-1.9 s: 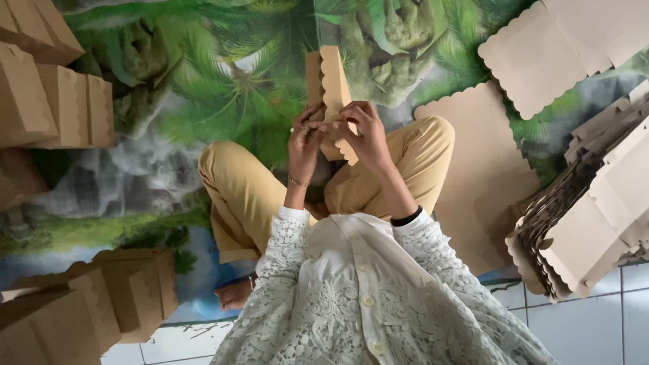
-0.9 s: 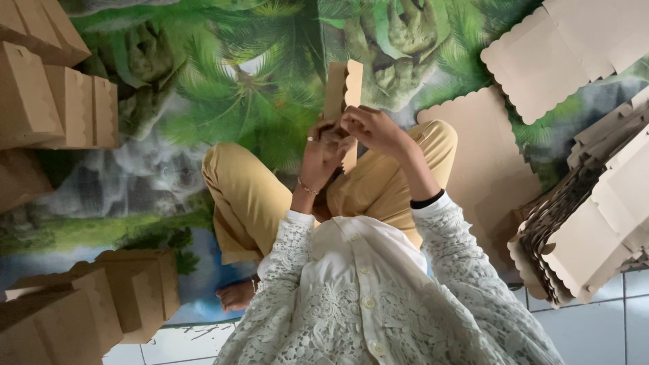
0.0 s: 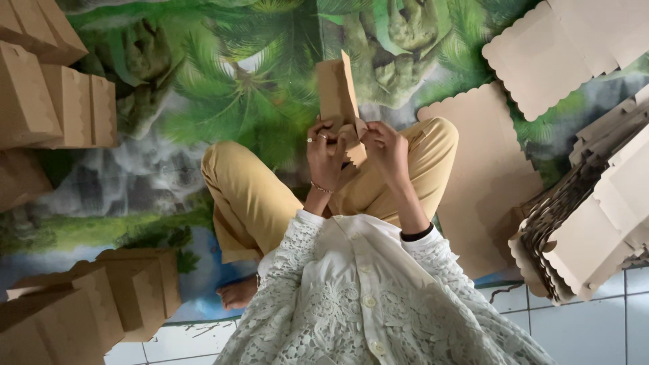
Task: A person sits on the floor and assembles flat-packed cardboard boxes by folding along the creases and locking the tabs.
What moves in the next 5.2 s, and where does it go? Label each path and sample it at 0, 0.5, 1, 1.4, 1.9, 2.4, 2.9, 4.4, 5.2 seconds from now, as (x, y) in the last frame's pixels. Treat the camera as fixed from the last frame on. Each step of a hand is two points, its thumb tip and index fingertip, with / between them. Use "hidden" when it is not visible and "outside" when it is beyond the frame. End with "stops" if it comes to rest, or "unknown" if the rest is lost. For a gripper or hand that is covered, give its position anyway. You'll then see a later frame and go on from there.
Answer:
left hand: (342, 137)/(334, 140) (344, 131)/(337, 133) (339, 136)/(327, 134) (334, 131)/(328, 133) (328, 133)/(328, 134) (335, 137)/(339, 129) (343, 133)/(342, 128) (333, 144)/(332, 145) (336, 135)/(333, 131)
right hand: (364, 135)/(363, 129) (359, 130)/(360, 124) (343, 137)/(341, 133) (342, 140)/(338, 127) (334, 144)/(335, 130) (340, 134)/(352, 128) (349, 132)/(351, 130) (344, 141)/(350, 138) (349, 135)/(349, 126)

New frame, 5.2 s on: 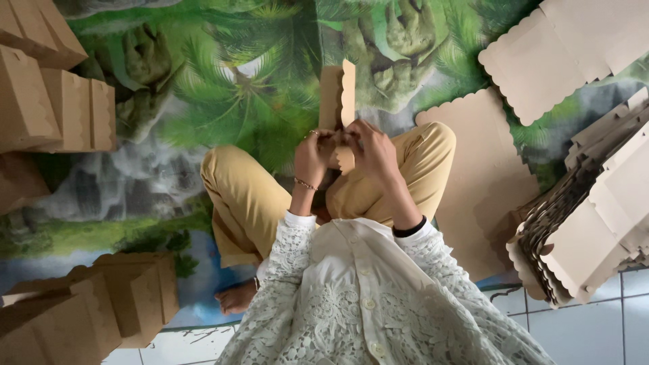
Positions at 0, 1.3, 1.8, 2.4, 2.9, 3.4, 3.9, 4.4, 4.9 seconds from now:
brown cardboard box with scalloped lid: (338, 112) (299, 88) (299, 88) (290, 87) (272, 87) (290, 98) (319, 123) (332, 101) (332, 93)
left hand: (336, 139)/(334, 135) (328, 130)/(327, 132) (326, 127)/(326, 128) (322, 125)/(324, 128) (310, 123)/(309, 123) (297, 107)/(307, 116) (281, 80)/(297, 94) (364, 129)/(357, 115) (347, 118)/(345, 119)
right hand: (349, 140)/(349, 131) (340, 123)/(341, 122) (338, 125)/(338, 123) (331, 132)/(331, 127) (349, 138)/(335, 125) (371, 132)/(377, 100) (368, 127)/(370, 114) (360, 114)/(372, 103) (355, 128)/(364, 101)

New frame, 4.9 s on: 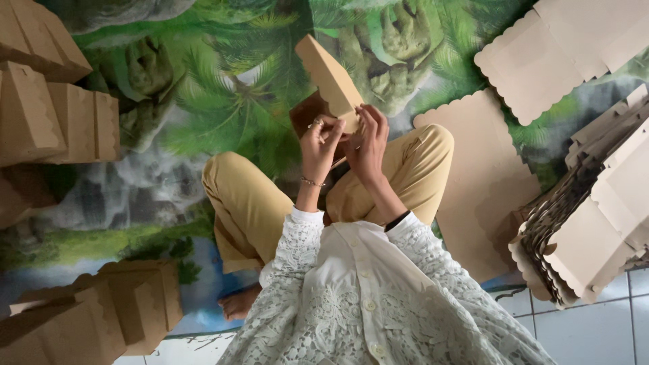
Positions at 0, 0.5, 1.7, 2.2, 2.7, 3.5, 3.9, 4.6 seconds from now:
right hand: (351, 133)/(358, 107) (363, 126)/(355, 111) (352, 120)/(356, 102) (344, 122)/(345, 103) (344, 128)/(341, 105) (345, 126)/(352, 123) (353, 129)/(352, 122) (353, 127)/(351, 123)

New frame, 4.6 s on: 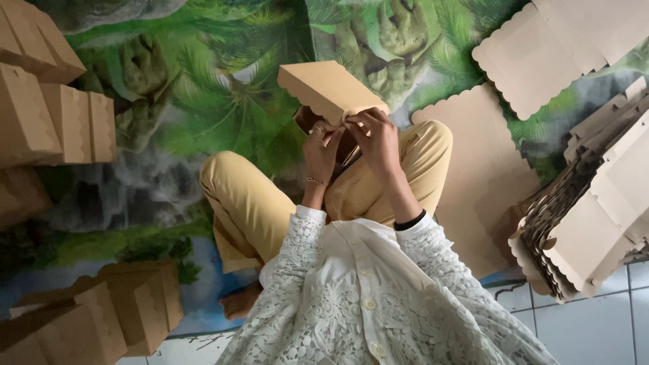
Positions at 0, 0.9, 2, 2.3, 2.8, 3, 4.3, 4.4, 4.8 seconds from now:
left hand: (344, 127)/(338, 128) (335, 123)/(332, 125) (341, 122)/(331, 116) (331, 124)/(332, 123) (337, 130)/(329, 134) (338, 131)/(326, 134) (351, 155)/(333, 146) (350, 159)/(338, 147) (279, 122)/(265, 124)
right hand: (349, 124)/(348, 121) (341, 121)/(341, 118) (344, 132)/(335, 118) (355, 140)/(340, 121) (358, 141)/(346, 130) (360, 142)/(352, 130) (351, 101)/(375, 82) (357, 99)/(375, 79) (336, 138)/(356, 118)

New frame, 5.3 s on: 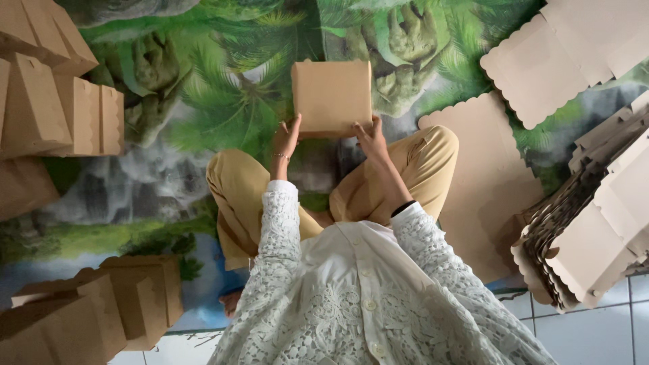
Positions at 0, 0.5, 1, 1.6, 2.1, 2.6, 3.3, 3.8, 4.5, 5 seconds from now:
brown cardboard box with scalloped lid: (332, 98) (330, 96) (328, 94) (324, 94) (328, 92) (331, 90) (332, 95) (330, 92) (517, 99) (515, 125)
left hand: (305, 113)/(290, 122) (303, 121)/(296, 125) (306, 130)/(300, 137) (331, 119)/(334, 125) (330, 116)/(333, 122) (336, 120)/(327, 128) (305, 109)/(294, 106) (304, 114)/(291, 111) (440, 123)/(439, 94) (452, 151)/(445, 130)
right hand: (354, 121)/(370, 115) (355, 120)/(370, 109) (355, 120)/(375, 109) (350, 123)/(369, 108) (353, 118)/(365, 116) (356, 120)/(354, 126) (356, 116)/(369, 88) (353, 133)/(366, 107) (506, 174)/(522, 162) (531, 171)/(543, 161)

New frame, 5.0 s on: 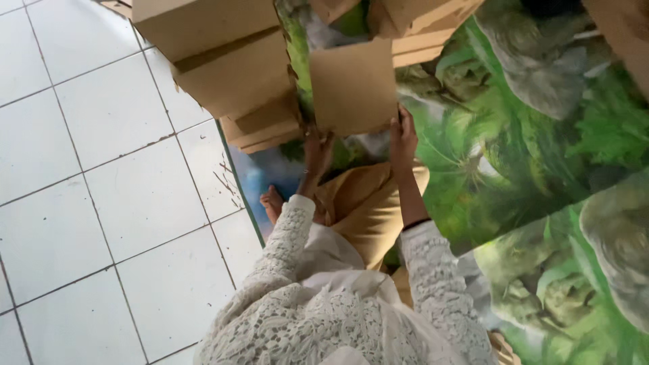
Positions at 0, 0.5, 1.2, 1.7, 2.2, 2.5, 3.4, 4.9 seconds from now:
brown cardboard box with scalloped lid: (353, 87) (117, 303) stops
flat scalloped cardboard box blank: (361, 144) (361, 144) (361, 144) (361, 144) (361, 144) (417, 130) (426, 125) (211, 111)
left hand: (333, 130)/(320, 115) (319, 185)/(313, 177) (387, 165)/(395, 163) (390, 182)/(391, 186) (387, 182)/(392, 187) (385, 181)/(389, 185) (388, 193)/(394, 185) (242, 185)/(238, 158)
right hand: (394, 117)/(401, 103) (377, 141)/(391, 124) (435, 182)/(443, 167) (405, 197)/(418, 172) (409, 198)/(418, 178) (420, 192)/(422, 184) (458, 176)/(459, 173) (260, 173)/(245, 159)

